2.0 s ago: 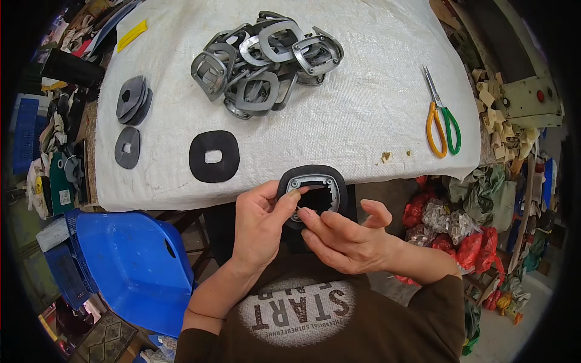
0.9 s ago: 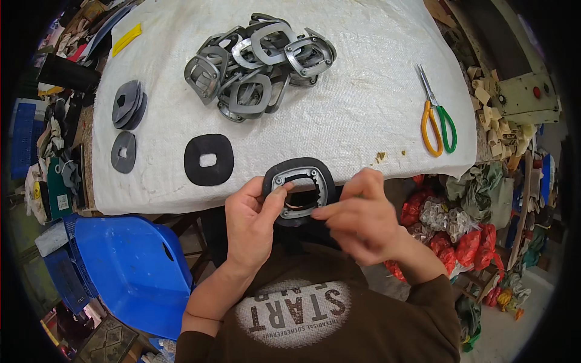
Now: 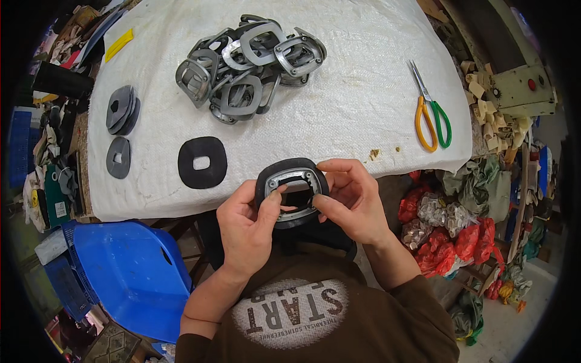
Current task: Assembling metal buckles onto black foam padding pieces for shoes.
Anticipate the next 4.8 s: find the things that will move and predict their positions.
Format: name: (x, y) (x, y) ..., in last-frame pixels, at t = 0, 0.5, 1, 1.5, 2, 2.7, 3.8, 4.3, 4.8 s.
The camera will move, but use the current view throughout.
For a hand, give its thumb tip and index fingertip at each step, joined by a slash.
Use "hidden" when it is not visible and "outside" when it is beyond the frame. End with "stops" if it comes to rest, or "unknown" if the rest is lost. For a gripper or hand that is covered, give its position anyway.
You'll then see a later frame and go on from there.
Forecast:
metal buckle with black foam padding: (292, 192) (290, 191) (299, 192) (300, 189) (302, 188) (303, 190) (297, 211) (289, 186) (286, 188)
left hand: (274, 192)/(283, 187) (275, 190)/(280, 186) (283, 192)/(289, 186) (285, 204)/(290, 184) (286, 199)/(294, 188) (282, 199)/(291, 198) (277, 193)/(288, 207) (275, 190)/(279, 180) (274, 188)/(279, 181)
right hand: (316, 201)/(318, 170) (317, 195)/(317, 161) (318, 190)/(319, 162) (318, 189)/(323, 158) (322, 186)/(325, 158) (315, 188)/(320, 159) (319, 195)/(314, 161) (311, 187)/(317, 187) (314, 189)/(319, 189)

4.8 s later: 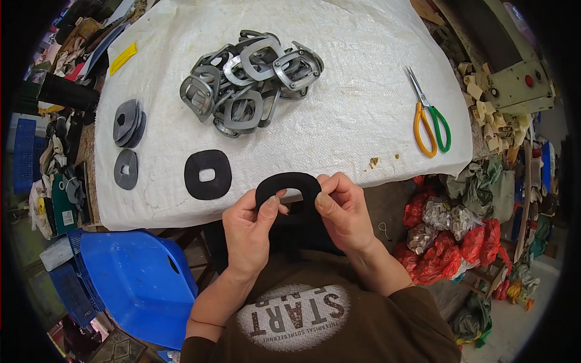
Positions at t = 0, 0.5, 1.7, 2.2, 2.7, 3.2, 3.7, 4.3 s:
metal buckle with black foam padding: (289, 198) (294, 213) (298, 216) (293, 207) (300, 217) (293, 209) (301, 220) (298, 220)
left hand: (277, 198)/(282, 191) (287, 210)/(294, 206) (288, 214)/(289, 212) (284, 207)/(283, 204) (295, 216)/(291, 206) (290, 211)/(287, 201) (300, 220)/(294, 210) (296, 219)/(295, 206)
right hand: (316, 199)/(321, 199) (328, 227)/(313, 218) (324, 214)/(317, 217) (327, 205)/(322, 203) (323, 210)/(316, 209) (325, 206)/(324, 208) (328, 209)/(312, 202) (323, 213)/(322, 215)

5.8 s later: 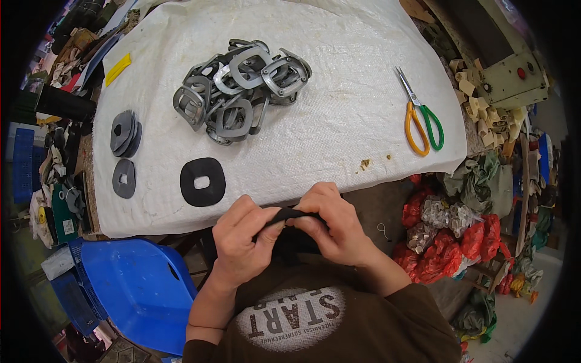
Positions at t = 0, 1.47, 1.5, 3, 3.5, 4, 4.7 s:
metal buckle with black foam padding: (290, 217) (283, 221) (283, 221) (285, 225) (277, 217) (283, 229) (282, 227)
right hand: (299, 223)/(298, 211) (313, 214)/(306, 223) (314, 213)/(307, 225) (319, 216)/(309, 222) (316, 216)/(310, 216) (307, 212)/(300, 217) (309, 213)/(306, 221)

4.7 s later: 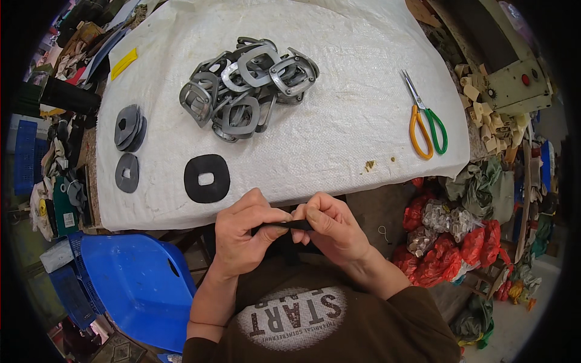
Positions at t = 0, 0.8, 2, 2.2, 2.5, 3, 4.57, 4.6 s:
metal buckle with black foam padding: (286, 226) (287, 213) (292, 228) (290, 222) (283, 215) (291, 228) (288, 208) (289, 207)
left hand: (290, 228)/(286, 217) (287, 218)/(281, 208) (290, 226)/(290, 214) (288, 225)/(289, 214) (282, 216)/(284, 209) (296, 227)/(292, 218) (289, 214)/(285, 209) (289, 214)/(286, 207)
right hand: (313, 212)/(309, 221) (304, 218)/(301, 209) (317, 229)/(310, 227) (312, 218)/(307, 217) (315, 220)/(309, 216) (314, 218)/(309, 221) (303, 216)/(298, 205) (304, 213)/(298, 204)

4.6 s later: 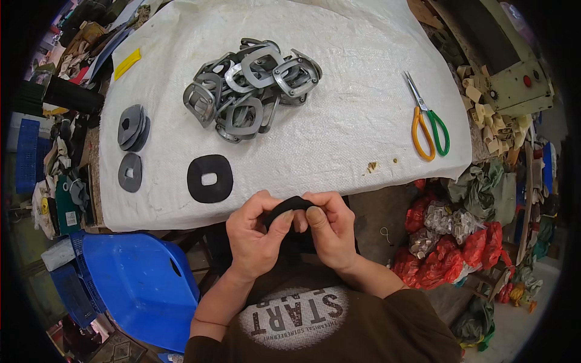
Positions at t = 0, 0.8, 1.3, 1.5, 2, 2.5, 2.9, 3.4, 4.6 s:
metal buckle with black foam padding: (291, 207) (288, 212) (290, 226) (291, 226) (288, 220) (290, 230) (287, 216) (284, 208) (288, 220)
left hand: (292, 214)/(288, 207) (284, 213)/(276, 213) (292, 227)/(281, 221) (292, 229)/(280, 222) (294, 223)/(285, 216) (297, 232)/(285, 224) (293, 218)/(284, 212) (281, 214)/(280, 208) (289, 224)/(287, 217)
right hand: (306, 214)/(300, 204) (317, 209)/(309, 210) (318, 228)/(311, 228) (316, 228)/(309, 227) (314, 215)/(309, 219) (311, 224)/(299, 224) (298, 221)/(299, 209) (313, 203)/(304, 194) (319, 217)/(309, 217)

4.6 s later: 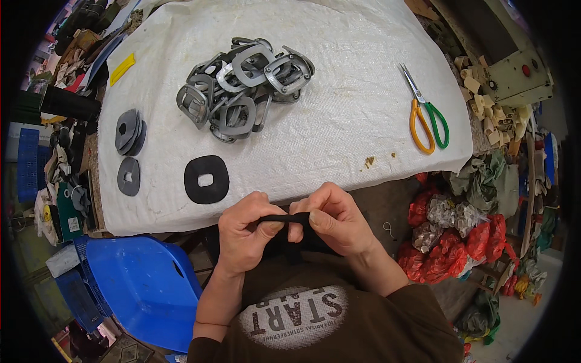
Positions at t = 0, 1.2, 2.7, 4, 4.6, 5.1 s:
metal buckle with black foam padding: (284, 219) (283, 223) (286, 227) (284, 235) (281, 228) (282, 227)
left hand: (285, 223)/(283, 216) (290, 228)/(288, 214) (292, 228)/(290, 221) (282, 236)/(282, 226) (281, 229)/(280, 224) (283, 230)/(278, 224)
right hand: (315, 216)/(305, 216) (318, 219)/(310, 211) (329, 199)/(330, 204) (313, 233)/(306, 227) (318, 232)/(316, 228) (314, 235)/(316, 230)

